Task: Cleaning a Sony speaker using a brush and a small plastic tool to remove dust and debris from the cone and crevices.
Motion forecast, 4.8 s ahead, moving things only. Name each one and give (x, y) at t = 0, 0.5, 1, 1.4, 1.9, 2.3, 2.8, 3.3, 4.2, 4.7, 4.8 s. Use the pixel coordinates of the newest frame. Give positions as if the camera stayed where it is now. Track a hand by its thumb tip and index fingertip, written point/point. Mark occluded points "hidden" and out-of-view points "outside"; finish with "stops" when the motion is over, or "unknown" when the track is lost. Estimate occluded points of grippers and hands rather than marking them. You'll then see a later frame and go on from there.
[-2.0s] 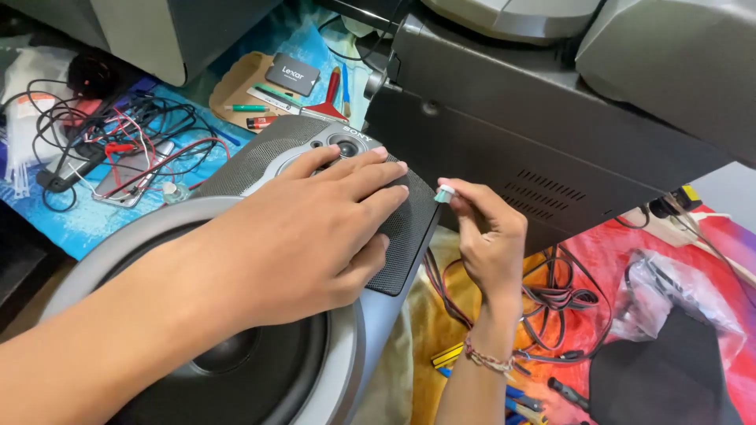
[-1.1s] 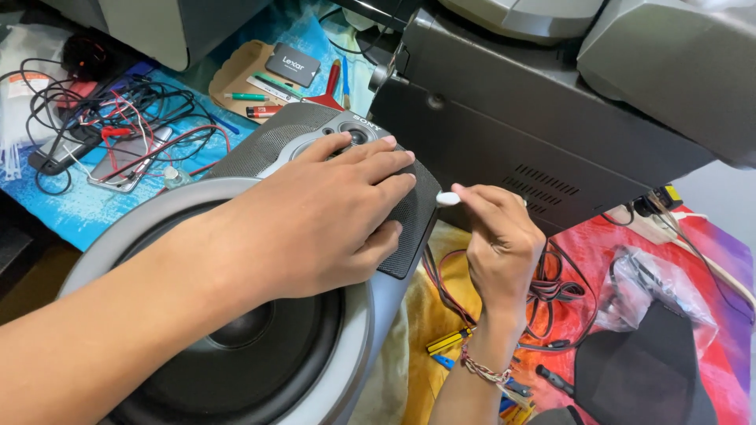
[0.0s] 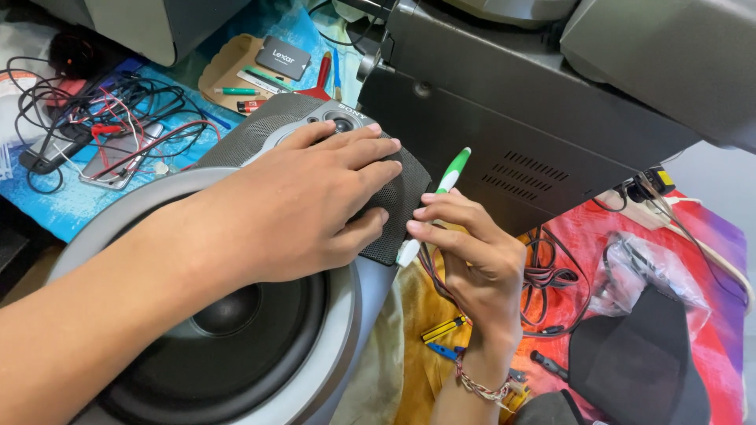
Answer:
green and white toothbrush: (435, 203) (441, 216) (448, 199) (453, 200) (426, 253) (421, 251) (421, 254) (430, 257) (410, 274) (392, 311) (389, 318)
left hand: (382, 216)/(392, 172) (394, 203)/(393, 174) (395, 209)/(395, 173) (393, 208)/(393, 172) (390, 210)/(395, 171) (394, 211)/(396, 172) (398, 218)/(394, 173) (399, 220)/(394, 175) stops
right hand: (434, 223)/(409, 232) (437, 232)/(415, 230) (460, 206)/(447, 186) (456, 211)/(451, 186) (431, 227)/(434, 197) (433, 200)/(449, 172) (435, 186)/(447, 173) (452, 172)/(441, 165) (433, 183)/(430, 188) (420, 212)/(442, 230) (410, 217)/(438, 238)

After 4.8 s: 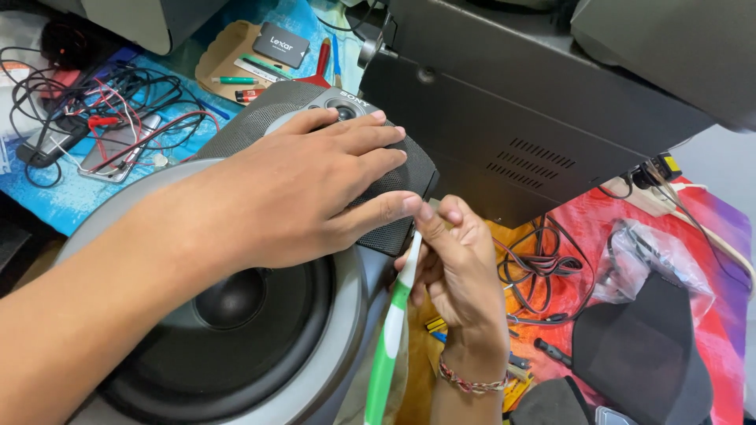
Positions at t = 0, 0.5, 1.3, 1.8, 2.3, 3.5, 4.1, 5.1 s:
green and white toothbrush: (398, 305) (570, 310) (476, 302) (504, 319) (489, 264) (462, 182) (472, 216) (439, 267)
left hand: (404, 210)/(398, 161) (400, 209)/(399, 161) (430, 285)/(429, 245) (449, 347)/(450, 335) (403, 146)/(394, 111) (380, 125)/(379, 121) (377, 125)/(370, 129) (376, 128)/(374, 122)
right hand: (418, 203)/(446, 224) (439, 251)/(475, 240) (462, 233)/(453, 255) (479, 308)/(477, 305) (481, 284)/(497, 250) (464, 186)/(453, 180) (470, 220)/(457, 210) (440, 270)/(429, 269)

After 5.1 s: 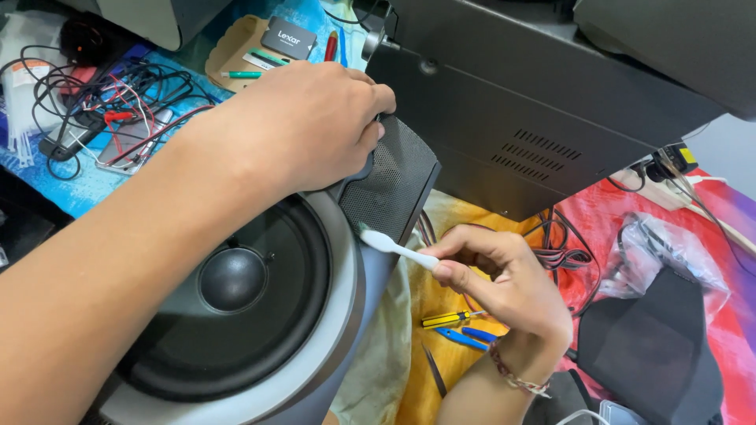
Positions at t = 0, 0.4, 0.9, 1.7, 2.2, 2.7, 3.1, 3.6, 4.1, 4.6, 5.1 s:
green and white toothbrush: (432, 262) (510, 246) outside outside outside outside outside outside outside outside outside
left hand: (371, 124)/(370, 118) (415, 250)/(425, 155) outside outside outside outside outside outside outside outside outside
right hand: (433, 265)/(424, 263) (513, 249)/(504, 258) outside/(549, 414) outside outside outside outside outside outside outside outside

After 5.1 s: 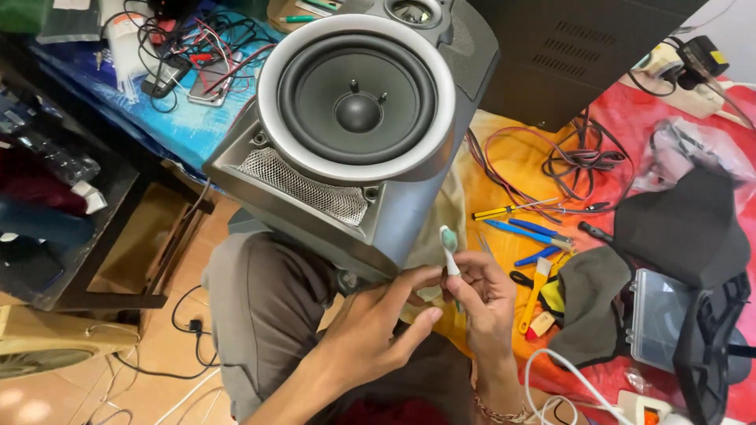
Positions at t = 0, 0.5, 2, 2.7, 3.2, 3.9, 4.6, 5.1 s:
green and white toothbrush: (452, 269) (433, 254) (531, 164) (445, 180) (340, 199) (273, 169) (233, 179) (397, 271)
left hand: (436, 315)/(437, 271) (308, 263)/(292, 231) (301, 218)/(310, 199) (284, 221)/(233, 200) (243, 195)/(200, 139) (227, 190)/(201, 140) (225, 193)/(199, 145) (254, 212)/(178, 152)
right hand: (451, 278)/(452, 263) (433, 271)/(440, 251) (566, 172)/(531, 159) (468, 199)/(437, 177) (375, 208)/(331, 199) (302, 197)/(269, 171) (261, 196)/(227, 173) (422, 290)/(399, 272)

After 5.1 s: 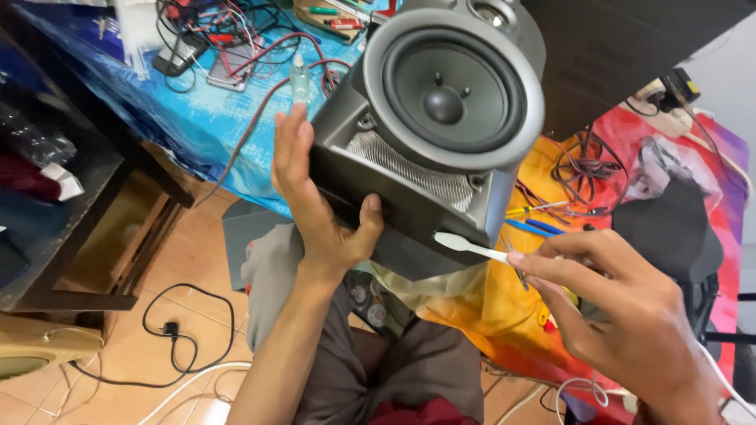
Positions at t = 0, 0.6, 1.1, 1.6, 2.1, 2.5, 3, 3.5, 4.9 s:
green and white toothbrush: (510, 259) (518, 307) (460, 282) (432, 278) (432, 281) (366, 248) (330, 228) (378, 261) (514, 288)
left hand: (374, 196)/(304, 128) (428, 256)/(414, 265) (397, 258)/(381, 273) (416, 281)/(400, 279) (404, 276)/(387, 281) (379, 278)/(361, 282) (360, 269)/(334, 276) (384, 285)/(371, 279) (463, 300)/(460, 299)
right hand: (535, 277)/(519, 259) (536, 316)/(521, 307) (469, 297)/(463, 282) (439, 291)/(432, 279) (437, 297)/(432, 283) (385, 267)/(369, 253) (345, 243)/(329, 227) (388, 269)/(377, 254) (508, 306)/(522, 279)

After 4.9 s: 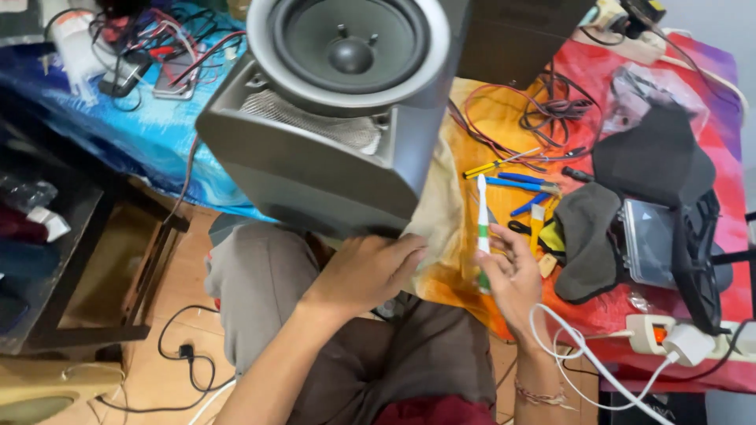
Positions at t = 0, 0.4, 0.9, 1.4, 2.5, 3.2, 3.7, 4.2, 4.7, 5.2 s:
green and white toothbrush: (483, 236) (474, 222) (512, 227) hidden hidden hidden hidden hidden hidden hidden
left hand: (416, 250)/(418, 253) (477, 289)/(476, 260) (497, 294)/(503, 243) (478, 254)/(508, 233) (306, 10)/outside outside/(335, 36) (336, 11)/(345, 21) (336, 14)/(343, 25) (330, 16)/(334, 37) (330, 26)/outside
right hand: (480, 255)/(492, 227) (491, 254)/(486, 254) (498, 255)/(489, 247) (496, 222)/(479, 213) (435, 14)/(404, 16) (428, 22)/(405, 24) (429, 30)/(405, 30) (428, 31)/(407, 31) (432, 38)/(409, 37) (431, 31)/(408, 32)

